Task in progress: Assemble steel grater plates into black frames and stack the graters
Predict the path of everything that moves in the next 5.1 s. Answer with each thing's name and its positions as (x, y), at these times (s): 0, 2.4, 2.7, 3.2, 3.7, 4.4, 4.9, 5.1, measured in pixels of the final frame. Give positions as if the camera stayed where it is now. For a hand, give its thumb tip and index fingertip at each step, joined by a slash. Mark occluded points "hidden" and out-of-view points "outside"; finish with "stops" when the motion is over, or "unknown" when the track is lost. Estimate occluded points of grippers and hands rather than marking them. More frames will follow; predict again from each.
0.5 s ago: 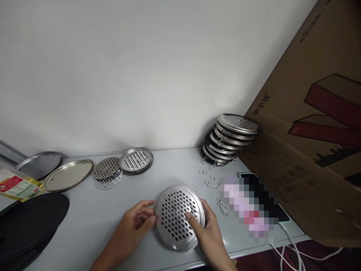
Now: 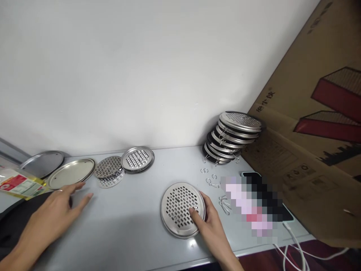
round steel grater assembly: (183, 209) (189, 217) (186, 219) (175, 219) (168, 220) (170, 244) (170, 224) (170, 217)
round black frame: (29, 217) hidden (157, 219) (163, 220) (163, 221) (166, 241) (168, 224) (169, 217)
right hand: (192, 205)/(196, 191) (191, 241)/(191, 207) (189, 247)/(188, 209) (179, 265)/(175, 210) outside/(172, 204) outside/(174, 238) (182, 225)/(183, 203) (186, 225)/(186, 203)

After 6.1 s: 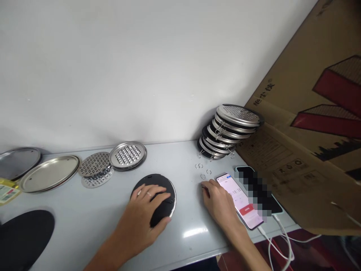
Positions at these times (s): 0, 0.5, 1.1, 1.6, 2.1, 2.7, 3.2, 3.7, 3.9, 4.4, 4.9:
small metal snap hook: (205, 183) (200, 210) (196, 218) (176, 198) (174, 198) (180, 204) (178, 205) (178, 209) (178, 209) (178, 212) (178, 203)
small metal split ring: (203, 176) (203, 172) (184, 190) (170, 197) (169, 198) (175, 206) (174, 207) (174, 209) (174, 210) (173, 212) (173, 204)
left hand: (164, 213)/(170, 196) (205, 181)/(203, 177) (177, 189)/(179, 194) (166, 193)/(172, 193) (166, 197)/(169, 199) (172, 207)/(175, 213) (171, 206)/(173, 212) (172, 208)/(172, 215) (171, 208)/(172, 215) (173, 209)/(172, 216) (175, 208)/(176, 205)
right hand: (208, 189)/(201, 189) (203, 211)/(198, 212) (201, 221)/(197, 225) (176, 198)/(175, 195) (176, 199)/(174, 201) (183, 196)/(183, 200) (178, 202)/(179, 208) (179, 206)/(179, 211) (179, 207)/(178, 212) (178, 209)/(177, 215) (180, 203)/(177, 203)

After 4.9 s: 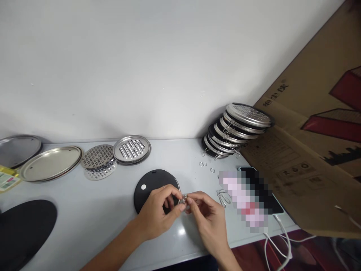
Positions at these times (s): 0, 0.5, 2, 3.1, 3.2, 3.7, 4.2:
round steel grater assembly: (158, 196) (158, 196) (158, 196) (160, 203) (161, 205) (163, 223) hidden
round black frame: (157, 195) (157, 195) (157, 195) (159, 202) (160, 204) (161, 223) (165, 228)
small metal snap hook: (186, 199) (186, 204) (197, 201) (201, 200) (196, 203) (193, 198) (178, 193)
small metal split ring: (183, 200) (184, 204) (191, 205) (199, 210) (196, 208) (185, 199) (176, 192)
left hand: (182, 204)/(182, 201) (181, 207)/(183, 206) (184, 218)/(191, 210) (169, 216)/(165, 194) (166, 210)/(166, 192) (162, 217)/(162, 193) (170, 190)/(175, 189)
right hand: (188, 199)/(185, 199) (188, 202)/(185, 205) (195, 199)/(194, 195) (198, 200)/(193, 193) (195, 203)/(190, 193) (195, 198)/(193, 200) (183, 195)/(177, 195)

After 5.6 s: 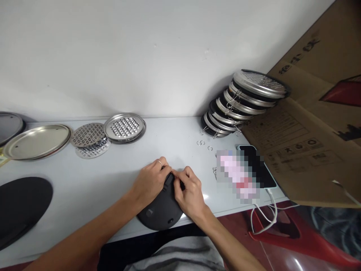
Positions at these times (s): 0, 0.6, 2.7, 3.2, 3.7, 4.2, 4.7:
round black frame: (160, 200) (160, 200) (280, 67) stops
rimmed slotted steel grater plate: (124, 126) (124, 126) (124, 126) (124, 126) (123, 126) (170, 163) (168, 142)
right hand: (178, 177)/(169, 170) (180, 175)/(174, 174) (291, 68)/(302, 96) (200, 162)/(212, 175) (176, 187)/(185, 196) (176, 190)/(172, 185) (167, 180)/(173, 157)

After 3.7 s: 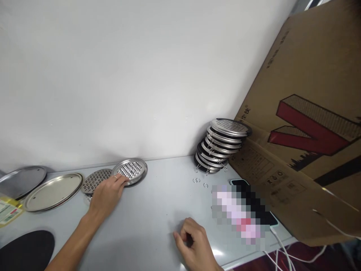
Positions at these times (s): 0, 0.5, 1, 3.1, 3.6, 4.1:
rimmed slotted steel grater plate: (130, 170) (171, 204) (168, 183) stops
flat perforated steel disc: (96, 181) (96, 181) (99, 182) (172, 229) stops
plain round steel tray: (54, 191) (54, 191) (54, 191) (54, 191) (56, 191) (86, 192)
left hand: (124, 181)/(126, 180) (153, 219)/(162, 224) (93, 192)/(95, 188) (106, 192)/(108, 182) (60, 199)/(60, 202) (79, 223)/(84, 219)
right hand: (178, 232)/(187, 243) (178, 236)/(174, 229) (169, 225)/(173, 198) (181, 222)/(181, 211) (181, 223)/(182, 211) (184, 223)/(183, 211)

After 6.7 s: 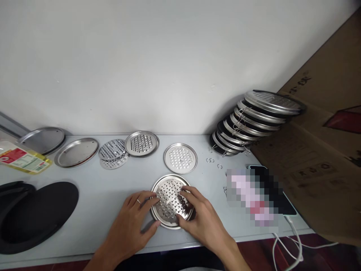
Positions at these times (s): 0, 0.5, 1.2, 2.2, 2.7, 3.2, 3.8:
plain round steel tray: (171, 201) (172, 202) (173, 200) (175, 198) (175, 198) (178, 198) (180, 199)
left hand: (154, 218)/(160, 201) (154, 218)/(161, 201) (154, 217)/(160, 197) (161, 206)/(161, 186) (162, 208)/(167, 190) (170, 215)/(173, 187) (172, 216)/(176, 190)
right hand: (183, 214)/(177, 193) (185, 214)/(177, 196) (185, 208)/(186, 189) (184, 209)/(184, 189) (186, 204)/(189, 187) (187, 206)/(186, 188) (187, 208)/(184, 191)

